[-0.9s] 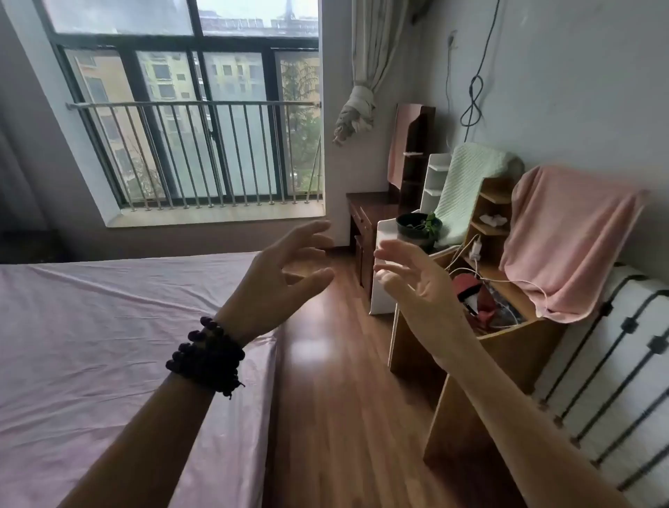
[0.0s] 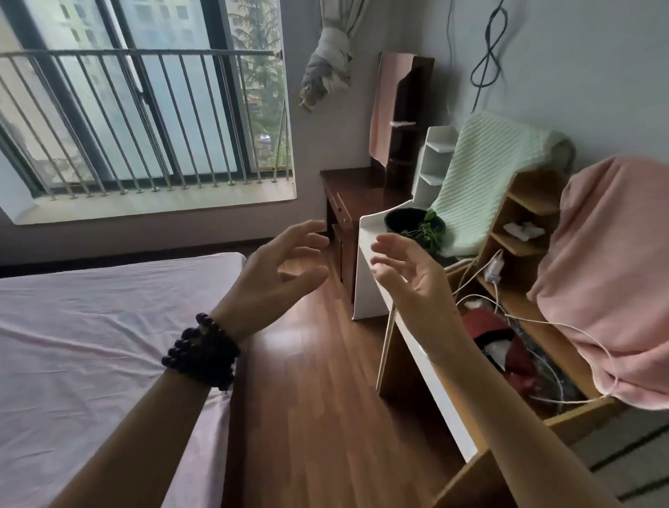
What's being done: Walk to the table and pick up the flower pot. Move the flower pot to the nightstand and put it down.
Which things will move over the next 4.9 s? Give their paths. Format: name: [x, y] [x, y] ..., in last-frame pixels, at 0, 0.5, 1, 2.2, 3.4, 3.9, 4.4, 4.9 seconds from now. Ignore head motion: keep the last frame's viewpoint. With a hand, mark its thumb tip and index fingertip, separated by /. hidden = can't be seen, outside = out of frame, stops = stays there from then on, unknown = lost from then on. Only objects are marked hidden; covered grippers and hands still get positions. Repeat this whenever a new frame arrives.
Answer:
dark green flower pot with plant: [415, 231] [415, 231] [415, 231] [415, 231] [417, 237] [415, 236] [397, 189] [346, 116]
left hand: [322, 270]/[324, 223] [325, 181]/[332, 156] [341, 149]/[351, 134] [378, 191]/[387, 188] [401, 226]/[401, 237] [400, 222]/[405, 232] [381, 179]/[388, 190] [325, 106]/[338, 117]
right hand: [376, 265]/[372, 235] [347, 175]/[349, 161] [361, 150]/[364, 140] [383, 199]/[391, 196] [425, 253]/[419, 249] [425, 252]/[421, 246] [412, 195]/[404, 191] [363, 113]/[356, 117]

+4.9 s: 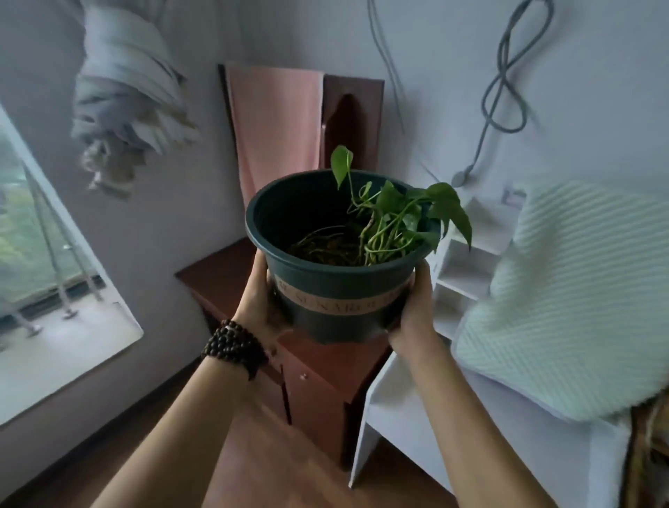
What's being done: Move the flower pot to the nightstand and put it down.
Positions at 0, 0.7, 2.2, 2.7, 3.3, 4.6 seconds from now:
dark green flower pot with plant: [342, 255] outside hidden hidden hidden hidden
left hand: [266, 241]/[313, 258] outside unknown
right hand: [414, 251]/[375, 254] [33, 168]/outside unknown

